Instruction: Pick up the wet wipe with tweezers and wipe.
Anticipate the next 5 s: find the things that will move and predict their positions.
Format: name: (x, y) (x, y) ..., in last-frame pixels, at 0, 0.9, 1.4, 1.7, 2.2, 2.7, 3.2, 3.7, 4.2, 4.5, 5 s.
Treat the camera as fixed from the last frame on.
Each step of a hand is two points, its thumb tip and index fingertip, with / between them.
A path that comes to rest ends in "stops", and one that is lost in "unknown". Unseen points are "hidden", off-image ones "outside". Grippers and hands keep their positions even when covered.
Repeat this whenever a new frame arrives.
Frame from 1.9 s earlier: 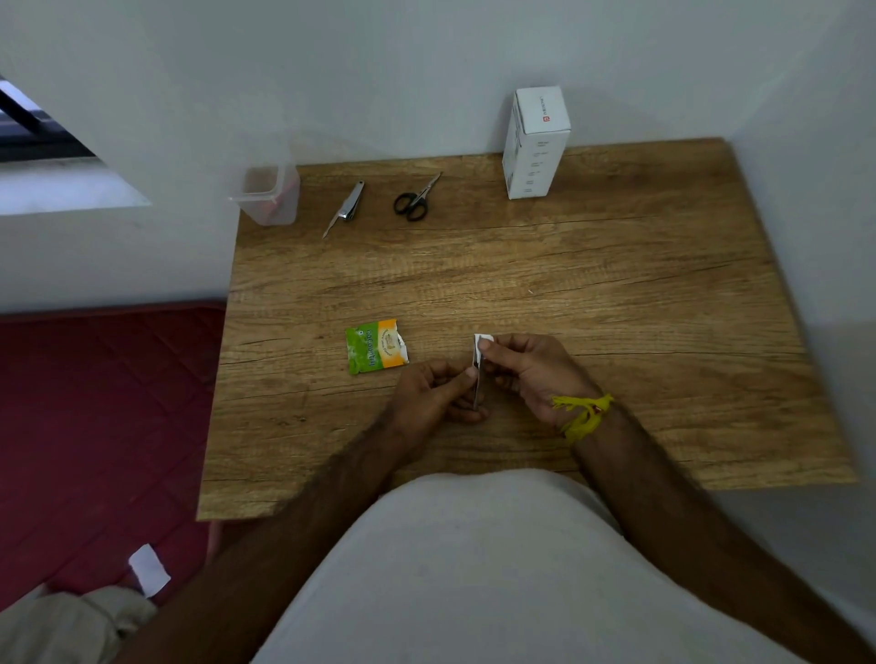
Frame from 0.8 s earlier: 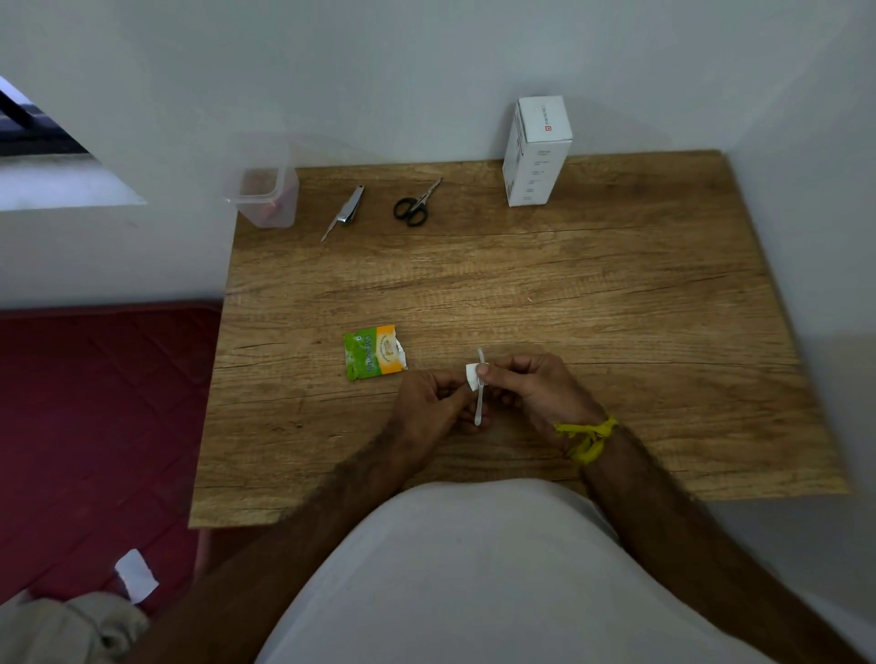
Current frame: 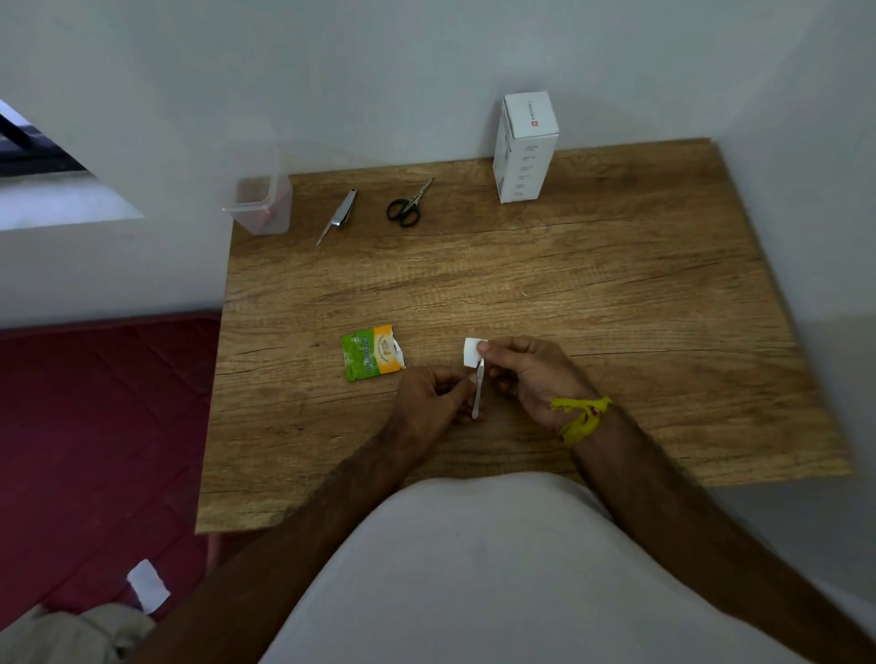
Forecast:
small white wet wipe: (474, 352) (469, 367) (470, 364) (470, 363) (464, 370) (468, 367) (490, 341) (487, 339) (482, 333) (460, 308) (426, 256)
metal tweezers: (479, 385) (474, 381) (472, 378) (472, 377) (468, 382) (473, 385) (471, 384) (448, 361) (445, 372) (446, 373) (371, 308)
left hand: (473, 377)/(484, 378) (471, 376)/(479, 378) (468, 377)/(479, 375) (468, 376)/(479, 375) (468, 381)/(475, 370) (471, 396)/(477, 365) (468, 397)/(473, 358) (449, 379)/(444, 348) (447, 380)/(444, 361) (447, 381)/(442, 368) (378, 329)/(375, 321)
right hand: (476, 350)/(477, 356) (472, 365)/(472, 369) (475, 364)/(478, 362) (476, 365)/(475, 365) (474, 368)/(471, 370) (478, 363)/(476, 372) (496, 342)/(494, 347) (490, 343)/(495, 334) (482, 334)/(484, 331) (462, 308)/(463, 309) (424, 253)/(430, 259)

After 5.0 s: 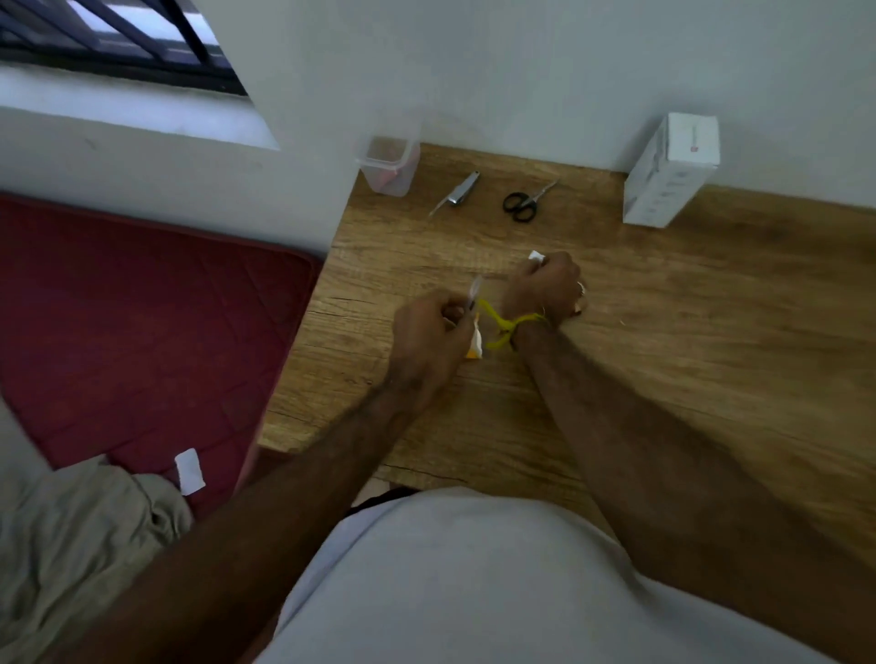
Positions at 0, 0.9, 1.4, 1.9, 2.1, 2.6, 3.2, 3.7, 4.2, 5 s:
small white wet wipe: (537, 256) (543, 247) (543, 247) (543, 246) (544, 247) (571, 285) (545, 339) (532, 343) (538, 337) (531, 353)
thin metal cuticle pusher: (439, 205) (439, 205) (439, 205) (439, 205) (439, 204) (515, 335) (537, 371) stops
left hand: (473, 314)/(472, 306) (401, 132)/(396, 121) (445, 210)/(437, 212) (430, 213)/(427, 204) (427, 221)/(428, 221) (508, 348)/(512, 344) (530, 387)/(536, 372) stops
right hand: (536, 253)/(538, 261) (543, 247)/(548, 256) (544, 246)/(549, 259) (545, 244)/(547, 258) (545, 245)/(549, 257) (573, 290)/(577, 290) (557, 348)/(558, 340) (548, 348)/(542, 339) (551, 346)/(546, 337) (544, 359)/(540, 351)

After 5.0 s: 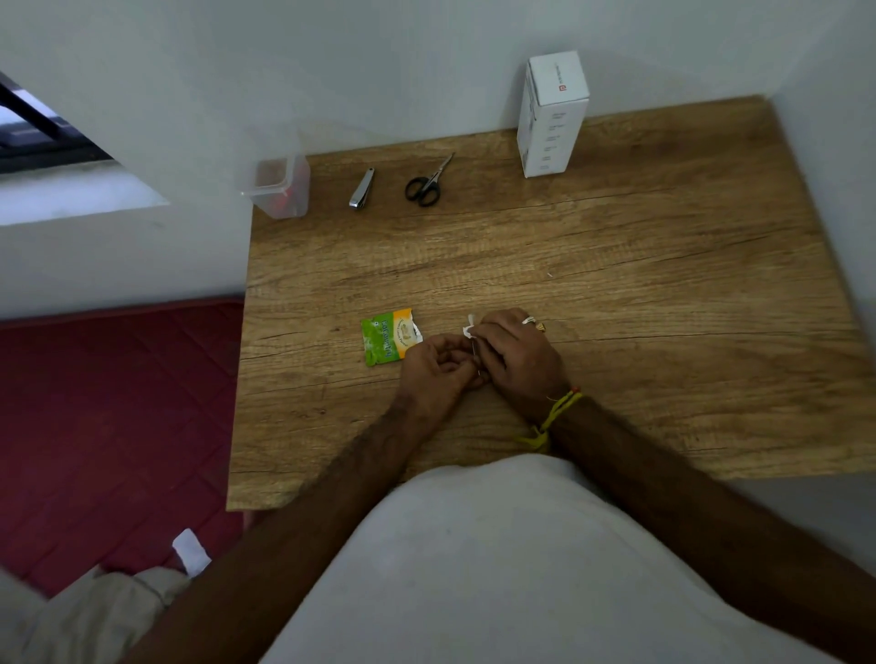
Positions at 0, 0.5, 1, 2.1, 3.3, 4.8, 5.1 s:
small white wet wipe: (468, 331) (473, 340) (474, 347) (476, 355) (495, 333) (474, 320) (473, 318)
left hand: (474, 368)/(479, 352) (472, 369)/(474, 346) (469, 368)/(467, 340) (450, 365)/(475, 338) (475, 349)/(474, 340) (478, 356)/(483, 346) (478, 357)/(482, 348)
right hand: (481, 334)/(477, 327) (484, 344)/(479, 335) (484, 352)/(479, 342) (488, 366)/(480, 352) (506, 337)/(500, 330) (485, 326)/(478, 318) (485, 326)/(479, 320)

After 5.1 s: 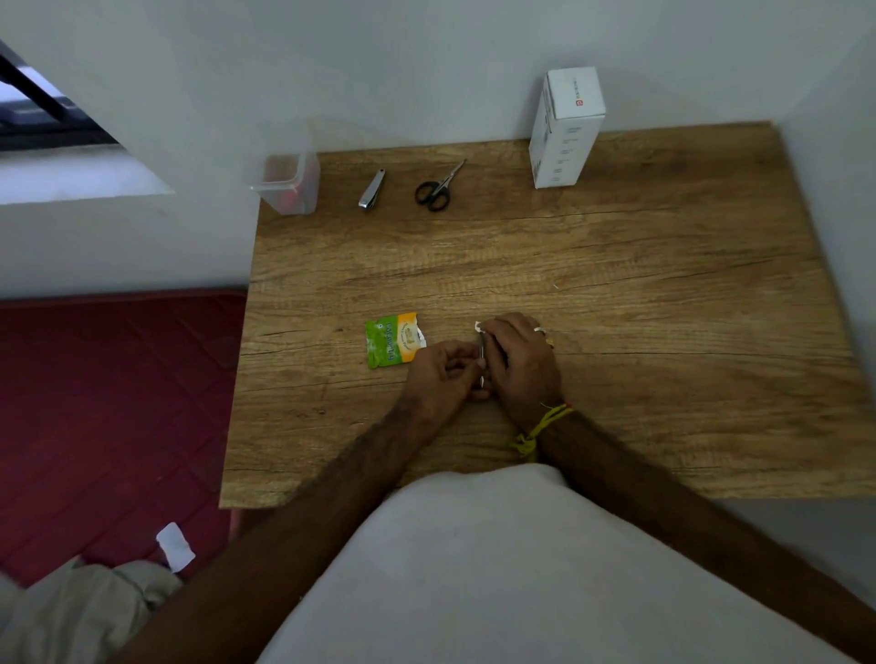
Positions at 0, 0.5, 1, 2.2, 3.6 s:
small white wet wipe: (478, 326) (477, 333) (480, 342) (483, 354) (483, 374)
left hand: (481, 365)/(485, 356) (482, 364)/(487, 354) (481, 365)/(485, 357) (488, 384)/(485, 343) (479, 347)/(478, 351)
right hand: (490, 334)/(483, 328) (490, 340)/(482, 331) (495, 345)/(484, 338) (498, 360)/(487, 351) (502, 378)/(490, 370)

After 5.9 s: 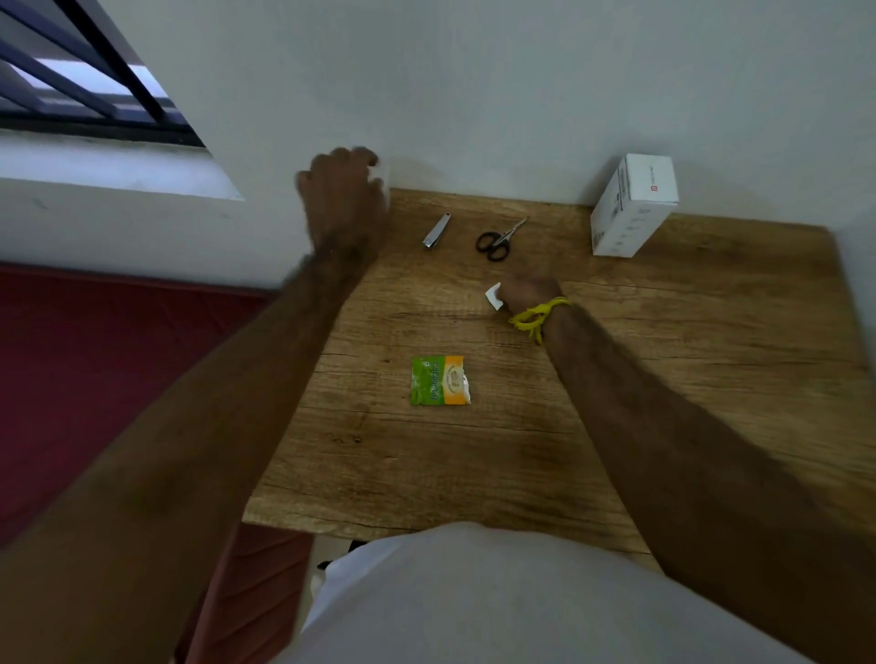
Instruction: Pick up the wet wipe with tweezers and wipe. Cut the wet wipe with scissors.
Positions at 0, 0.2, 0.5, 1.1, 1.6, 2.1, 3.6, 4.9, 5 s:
small white wet wipe: hidden (515, 290) (537, 290) (540, 288) (573, 353) (563, 375) (536, 376) (529, 379) (530, 383)
small black-handled scissors: (501, 241) (501, 241) (505, 240) (514, 262) (521, 400) (538, 411) (525, 412) stops
left hand: (374, 180)/(371, 163) (462, 240)/(466, 235) (507, 245)/(495, 240) (515, 285)/(500, 268) (530, 432)/(506, 410) (543, 440)/(531, 415) (537, 438)/(540, 409) stops

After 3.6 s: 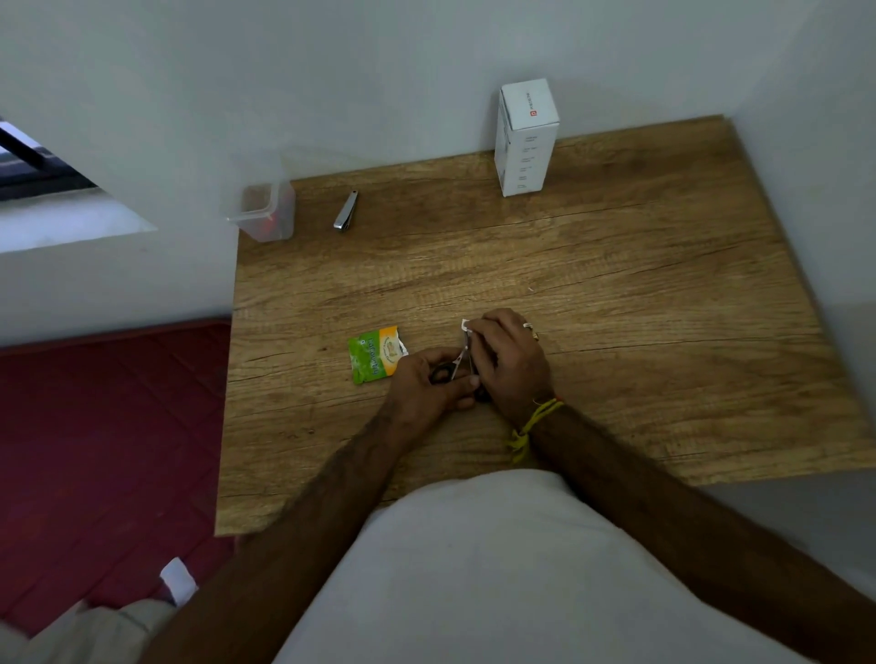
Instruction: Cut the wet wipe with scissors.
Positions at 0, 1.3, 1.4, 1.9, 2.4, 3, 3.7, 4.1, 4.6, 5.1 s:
small white wet wipe: (465, 326) (459, 330) (460, 334) (463, 331) (462, 341) (460, 334) (474, 321) (467, 353) stops
right hand: (476, 331)/(472, 321) (476, 337)/(467, 328) (476, 338)/(467, 328) (478, 337)/(469, 328) (478, 344)/(469, 335) (475, 338)/(467, 330) (488, 334)/(480, 324) (484, 357)/(473, 348) stops

